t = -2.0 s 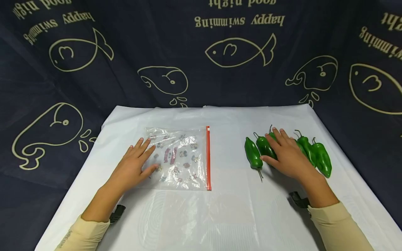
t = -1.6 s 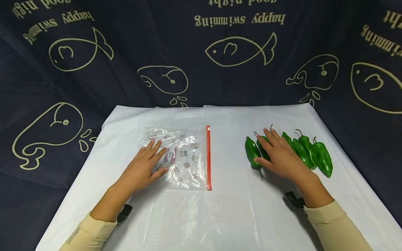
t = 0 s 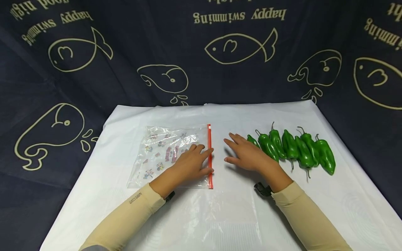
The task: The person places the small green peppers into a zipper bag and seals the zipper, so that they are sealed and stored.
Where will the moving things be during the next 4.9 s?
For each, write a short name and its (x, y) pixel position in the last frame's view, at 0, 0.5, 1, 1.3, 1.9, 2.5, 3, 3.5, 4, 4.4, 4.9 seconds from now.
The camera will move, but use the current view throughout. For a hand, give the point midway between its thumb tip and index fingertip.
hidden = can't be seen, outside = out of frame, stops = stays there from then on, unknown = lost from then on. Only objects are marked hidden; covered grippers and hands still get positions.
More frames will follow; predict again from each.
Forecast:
left hand: (214, 160) (213, 159) (210, 161) (209, 162) (208, 163) (208, 163) (207, 164) (207, 167) (204, 162) (208, 159) (205, 154)
right hand: (225, 150) (226, 150) (223, 151) (217, 150) (210, 150) (210, 151) unknown

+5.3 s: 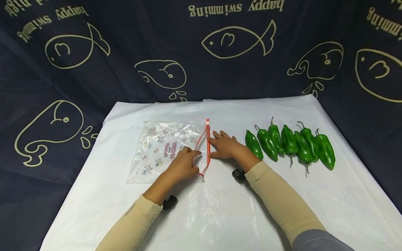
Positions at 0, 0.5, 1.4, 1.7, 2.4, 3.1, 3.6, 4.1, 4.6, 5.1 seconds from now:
small green pepper: (254, 145) (254, 145) (254, 145) (254, 145) (254, 145) (254, 145) (254, 145) (254, 145) (245, 148) (244, 148)
left hand: (199, 161) (195, 160) (189, 152) (189, 153) stops

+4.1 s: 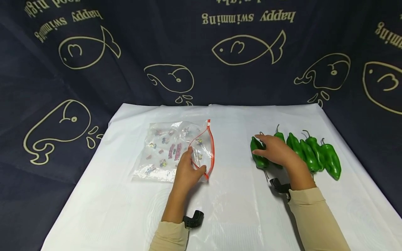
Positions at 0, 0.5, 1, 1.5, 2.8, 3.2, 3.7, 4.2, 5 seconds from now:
small green pepper: (259, 153) (257, 153) (256, 153) (251, 152) (233, 144) (228, 143) (219, 141) (214, 139) (207, 143)
right hand: (256, 144) (256, 146) (255, 146) (252, 145) (236, 138) (230, 137) (222, 135) (218, 133) (211, 137)

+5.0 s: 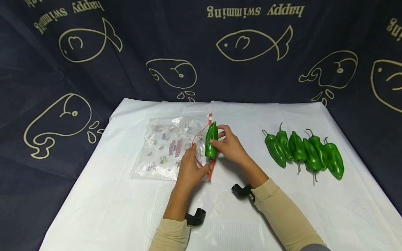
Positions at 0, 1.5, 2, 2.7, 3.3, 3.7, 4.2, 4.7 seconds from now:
small green pepper: (212, 141) (209, 144) (207, 146) (206, 147) (204, 147) (202, 147) stops
right hand: (214, 134) (211, 137) (210, 140) (209, 144) (208, 147) (207, 147) (206, 148) (218, 143)

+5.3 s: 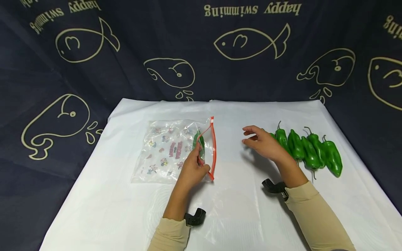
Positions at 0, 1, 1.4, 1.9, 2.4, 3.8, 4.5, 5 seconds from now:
small green pepper: (273, 137) (273, 137) (274, 150) (272, 150) (271, 150) (269, 147) (265, 143) (259, 141)
right hand: (243, 135) (275, 140) (276, 141) (274, 142) (272, 142) (269, 141) (266, 136) (262, 135)

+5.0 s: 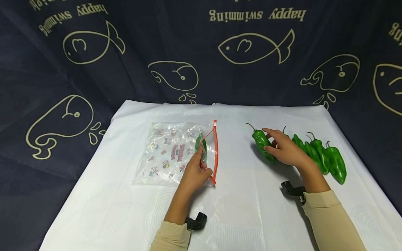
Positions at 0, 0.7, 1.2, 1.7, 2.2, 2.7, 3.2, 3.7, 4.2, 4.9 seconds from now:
small green pepper: (263, 146) (256, 147) (251, 147) (245, 147) (238, 148) (229, 150) (221, 155) (221, 159) (216, 153) (210, 153)
right hand: (265, 139) (257, 139) (252, 138) (247, 138) (241, 139) (232, 141) (223, 147) (223, 150) (219, 144) (214, 147)

